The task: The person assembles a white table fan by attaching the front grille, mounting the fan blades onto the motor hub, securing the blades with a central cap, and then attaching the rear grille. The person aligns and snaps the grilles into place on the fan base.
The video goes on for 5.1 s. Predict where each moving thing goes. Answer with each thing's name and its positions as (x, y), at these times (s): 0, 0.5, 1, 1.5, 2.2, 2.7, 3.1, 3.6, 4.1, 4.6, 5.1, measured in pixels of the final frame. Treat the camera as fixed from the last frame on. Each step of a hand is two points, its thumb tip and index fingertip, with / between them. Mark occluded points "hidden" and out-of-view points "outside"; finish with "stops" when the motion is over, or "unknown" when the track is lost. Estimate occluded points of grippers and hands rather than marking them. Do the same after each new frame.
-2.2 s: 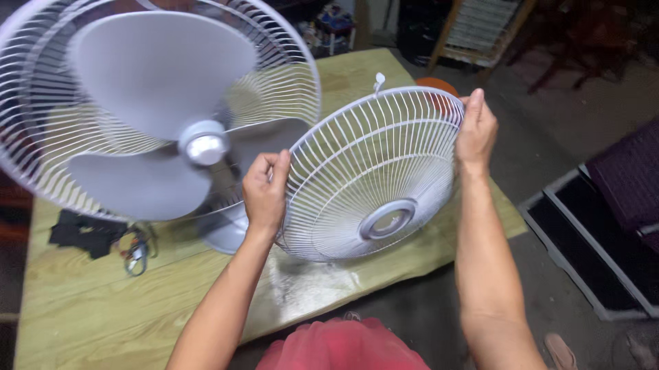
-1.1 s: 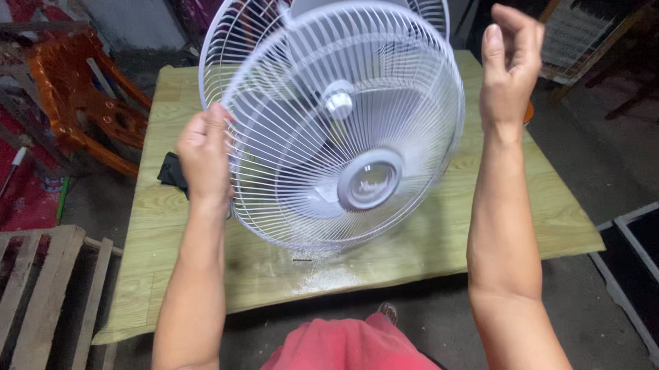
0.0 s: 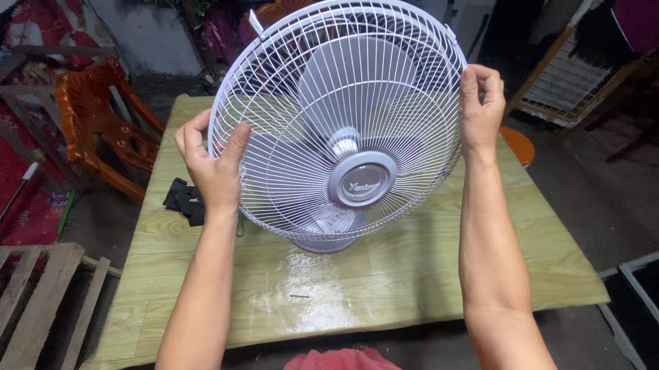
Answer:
left hand: (249, 129)/(218, 116) (254, 147)/(218, 130) (251, 150)/(216, 128) (246, 143)/(214, 126) (243, 140)/(206, 127) (239, 140)/(207, 121) (244, 139)/(213, 121) (245, 130)/(212, 113) (248, 109)/(221, 105) (247, 108)/(220, 109) (243, 109)/(217, 109)
right hand: (467, 71)/(464, 74) (460, 85)/(460, 78) (461, 83)/(461, 75) (450, 72)/(451, 66) (447, 68)/(452, 66) (447, 60)/(447, 54) (446, 58)/(443, 64) (447, 60)/(443, 66) (448, 59)/(444, 64) (431, 44)/(431, 33) (435, 24)/(431, 30)

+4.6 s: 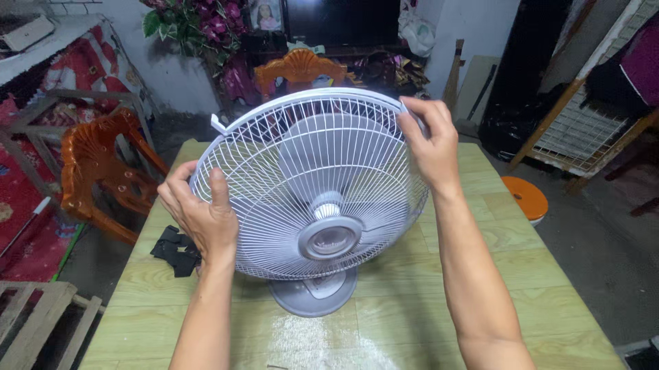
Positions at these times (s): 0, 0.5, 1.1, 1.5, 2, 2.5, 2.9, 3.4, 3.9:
left hand: (217, 174)/(198, 170) (215, 173)/(196, 170) (213, 129)/(212, 133) (213, 130)/(213, 137) (215, 130)/(215, 138) (214, 129)/(214, 139) (212, 129)/(213, 138) (213, 131)/(213, 138) (212, 135)/(211, 143)
right hand: (403, 115)/(404, 104) (407, 96)/(406, 101) (408, 96)/(405, 103) (410, 98)/(410, 100) (409, 101)/(412, 98) (428, 106)/(399, 99) (384, 144)/(394, 100) (412, 96)/(394, 113) (394, 101)/(398, 118)

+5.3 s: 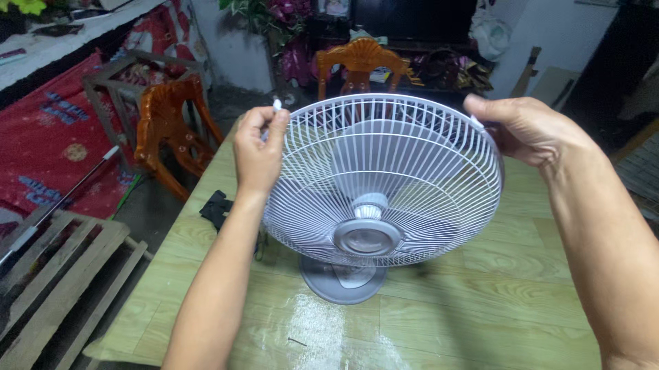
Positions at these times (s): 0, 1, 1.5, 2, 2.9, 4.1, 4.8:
white wire front fan grille: (379, 183) (380, 182) (373, 182) (364, 184) (357, 181) (353, 185) (357, 186)
white table fan with grey blades: (369, 203) (373, 203) (362, 199) (356, 199) (348, 195) (344, 199) (351, 201)
left hand: (283, 113)/(280, 119) (285, 113)/(283, 118) (280, 124)/(281, 119) (276, 126)/(286, 128) (283, 137)/(282, 115) (259, 166)/(272, 136) (274, 144)/(276, 161)
right hand: (470, 97)/(466, 114) (319, 159)/(335, 83) (298, 168)/(318, 101) (298, 167)/(305, 109) (314, 133)/(324, 124) stops

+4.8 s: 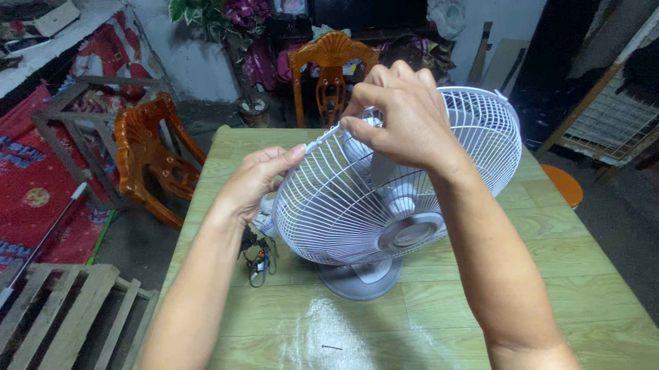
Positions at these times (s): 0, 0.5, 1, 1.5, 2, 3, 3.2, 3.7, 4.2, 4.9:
white wire front fan grille: (397, 179) (400, 178) (401, 165) (410, 164) (402, 162) (398, 167) (399, 165) (406, 159) (397, 157) (344, 160)
white table fan with grey blades: (393, 195) (394, 197) (391, 189) (400, 192) (395, 189) (391, 189) (392, 188) (396, 186) (389, 186) (364, 194)
left hand: (300, 150)/(301, 167) (287, 172)/(287, 171) (278, 237)/(284, 229) (283, 234)/(296, 227) (280, 234)/(297, 223) (287, 238)/(300, 222) (287, 236)/(299, 223) (291, 246)/(291, 237) (286, 247)/(287, 240) (494, 201)/(521, 185)
right hand: (346, 130)/(357, 121) (346, 124)/(352, 111) (354, 219)/(353, 193) (343, 240)/(339, 222) (342, 227)/(351, 212) (290, 165)/(317, 119) (291, 165)/(319, 120) (307, 169)/(329, 118) (323, 175)/(335, 119) (490, 205)/(479, 197)

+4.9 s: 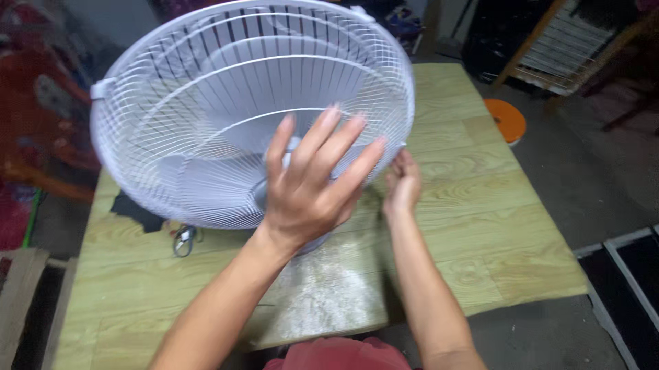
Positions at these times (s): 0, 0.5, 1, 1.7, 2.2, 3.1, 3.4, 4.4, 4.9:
white wire front fan grille: (252, 117) (242, 118) (243, 118) (239, 117) (260, 125) (295, 117) (291, 121) (295, 121) (302, 123)
white table fan with grey blades: (280, 154) (276, 153) (274, 151) (275, 150) (265, 163) (280, 150) (280, 152) (284, 151) (291, 151)
left hand: (353, 162)/(372, 142) (412, 64)/(386, 36) (410, 40)/(385, 30) (414, 42)/(403, 30) (196, 130)/(150, 105) (143, 184)/(194, 164) (137, 188)/(189, 164) (138, 195)/(194, 160) (137, 184)/(193, 163)
right hand: (410, 158)/(402, 149) (401, 144)/(386, 141) (398, 145)/(380, 139) (397, 138)/(388, 137) (313, 181)/(318, 165) (173, 231)/(193, 223) (180, 226)/(197, 222) (189, 216)/(200, 227) (188, 214)/(203, 223)

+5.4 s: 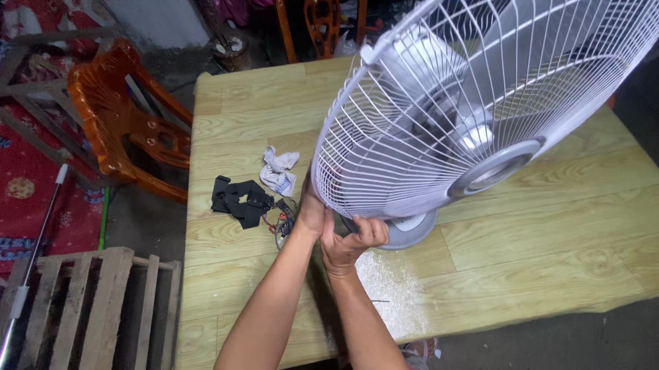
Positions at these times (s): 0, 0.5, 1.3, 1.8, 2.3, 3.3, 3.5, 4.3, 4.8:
white wire front fan grille: (476, 97) (472, 103) (463, 101) (508, 94) (550, 89) (548, 83) (575, 74) (425, 99) (421, 96)
white table fan with grey blades: (461, 125) (462, 130) (454, 132) (518, 135) (570, 122) (564, 119) (595, 109) (453, 138) (448, 139)
left hand: (316, 166)/(333, 158) (325, 177)/(335, 168) (303, 173)/(317, 160) (404, 126)/(375, 98) outside outside outside (643, 68)/(628, 36) (643, 68)/(629, 62)
right hand: (328, 209)/(356, 218) (329, 209)/(356, 218) (332, 224)/(354, 219) (463, 217)/(465, 207) outside outside outside/(649, 12) (549, 127)/(522, 117) (546, 134)/(514, 126)

